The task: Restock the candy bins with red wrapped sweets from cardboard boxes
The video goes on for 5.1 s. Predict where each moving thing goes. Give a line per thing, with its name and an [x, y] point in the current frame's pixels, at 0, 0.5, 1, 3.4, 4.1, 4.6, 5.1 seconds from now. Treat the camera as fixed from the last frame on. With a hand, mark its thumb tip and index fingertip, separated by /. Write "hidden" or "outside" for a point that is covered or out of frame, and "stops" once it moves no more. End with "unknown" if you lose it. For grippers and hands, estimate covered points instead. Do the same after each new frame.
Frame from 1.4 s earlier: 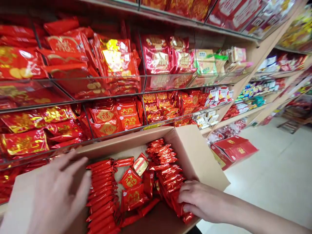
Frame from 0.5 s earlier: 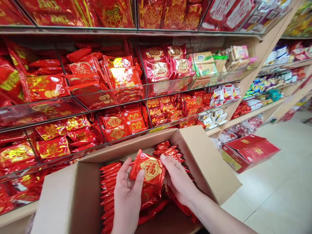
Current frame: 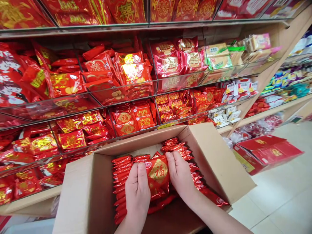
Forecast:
red sweet packet with gold emblem: [157, 172] [139, 165] [134, 116] hidden hidden hidden hidden
red sweet packet with gold emblem: hidden hidden hidden [179, 177] [158, 169] [147, 162] [154, 173]
left hand: [144, 163]/[146, 177] [123, 158]/[130, 161] [98, 150]/[97, 148] unknown
right hand: [168, 154]/[171, 166] [149, 175]/[149, 163] [145, 119]/[142, 117] [173, 173]/[173, 166] [162, 152]/[166, 161] [154, 178]/[153, 171] [159, 151]/[167, 164]

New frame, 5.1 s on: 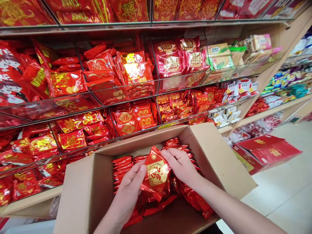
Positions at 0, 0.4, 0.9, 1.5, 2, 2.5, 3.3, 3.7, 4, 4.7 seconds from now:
red sweet packet with gold emblem: [156, 173] [143, 157] [135, 160] [139, 114] [131, 111] [129, 111] hidden hidden hidden hidden
red sweet packet with gold emblem: hidden hidden hidden hidden hidden hidden [205, 203] [201, 211] [178, 188] [159, 171]
left hand: [147, 164]/[150, 157] [139, 163]/[138, 160] [138, 165]/[137, 163] [106, 155]/[100, 149] [108, 156]/[103, 147] [108, 157]/[103, 148] [113, 155]/[106, 143] [140, 182]/[140, 167] [176, 180]/[177, 168] [151, 164]/[151, 155]
right hand: [162, 151]/[169, 163] [147, 168]/[149, 164] [145, 179]/[143, 162] [151, 121]/[150, 121] [132, 109]/[133, 110] [123, 110]/[126, 109] [211, 221]/[203, 210] [210, 214]/[203, 220] [175, 170]/[177, 179] [169, 180]/[160, 173]

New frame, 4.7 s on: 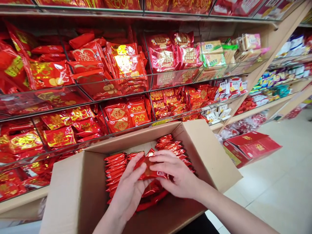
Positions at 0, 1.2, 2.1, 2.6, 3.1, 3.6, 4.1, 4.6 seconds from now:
red sweet packet with gold emblem: [152, 168] [134, 162] [125, 150] [114, 109] hidden hidden hidden hidden
left hand: [143, 160]/[144, 152] [130, 159]/[130, 156] [116, 148]/[115, 143] [92, 149]/[95, 145] stops
right hand: [161, 175]/[152, 169] [152, 150]/[152, 152] [134, 166]/[126, 156] [122, 111]/[118, 107] [119, 107]/[114, 105] [138, 128]/[134, 121] [193, 183]/[182, 180] [193, 174]/[185, 175]

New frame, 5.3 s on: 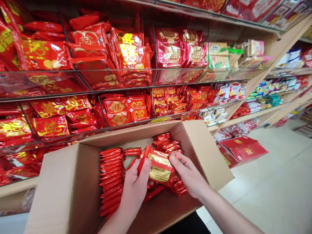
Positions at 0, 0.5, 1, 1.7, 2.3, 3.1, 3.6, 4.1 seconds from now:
red sweet packet with gold emblem: [157, 166] [148, 164] [153, 166] [132, 167] [125, 98] [120, 99] [117, 99] [116, 100]
left hand: [149, 161]/[154, 159] [140, 159]/[135, 147] [144, 164]/[133, 150] [115, 150]/[120, 141] [94, 147]/[94, 140] stops
right hand: [171, 156]/[168, 162] [163, 180]/[160, 159] [165, 154]/[163, 162] [147, 164]/[132, 156] [133, 102]/[131, 95] unknown

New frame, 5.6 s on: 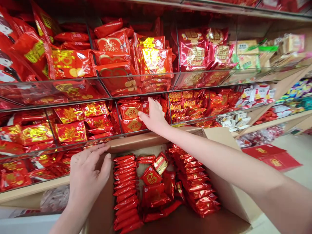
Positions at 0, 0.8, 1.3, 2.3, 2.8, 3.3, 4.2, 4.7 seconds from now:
red sweet packet with gold emblem: hidden [185, 156] [181, 155] [182, 174] [160, 156] [156, 155] [148, 96] hidden
left hand: [109, 154]/[110, 148] [149, 179]/[156, 174] [172, 169]/[168, 156] [164, 165]/[164, 158] [155, 154]/[155, 149] [147, 164]/[147, 154] [118, 153]/[107, 139] [116, 155]/[107, 140]
right hand: [139, 111]/[144, 99] [194, 159]/[183, 151] [193, 152]/[187, 156] [190, 155]/[194, 167] [188, 162]/[187, 159] [171, 168]/[163, 158] [151, 95]/[149, 96] unknown

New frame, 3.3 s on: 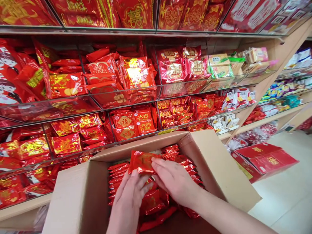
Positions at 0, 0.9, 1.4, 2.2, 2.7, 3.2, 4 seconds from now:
red sweet packet with gold emblem: [145, 162] [140, 107] hidden hidden hidden hidden hidden
red sweet packet with gold emblem: hidden [176, 163] [176, 163] [176, 163] [176, 163] [176, 169] [155, 186]
left hand: [135, 171]/[137, 162] [111, 163]/[102, 150] [110, 165]/[102, 151] [110, 163]/[100, 150] [109, 165]/[103, 151] [152, 179]/[150, 173] [147, 167]/[150, 173]
right hand: [158, 174]/[151, 165] [142, 106]/[141, 107] unknown

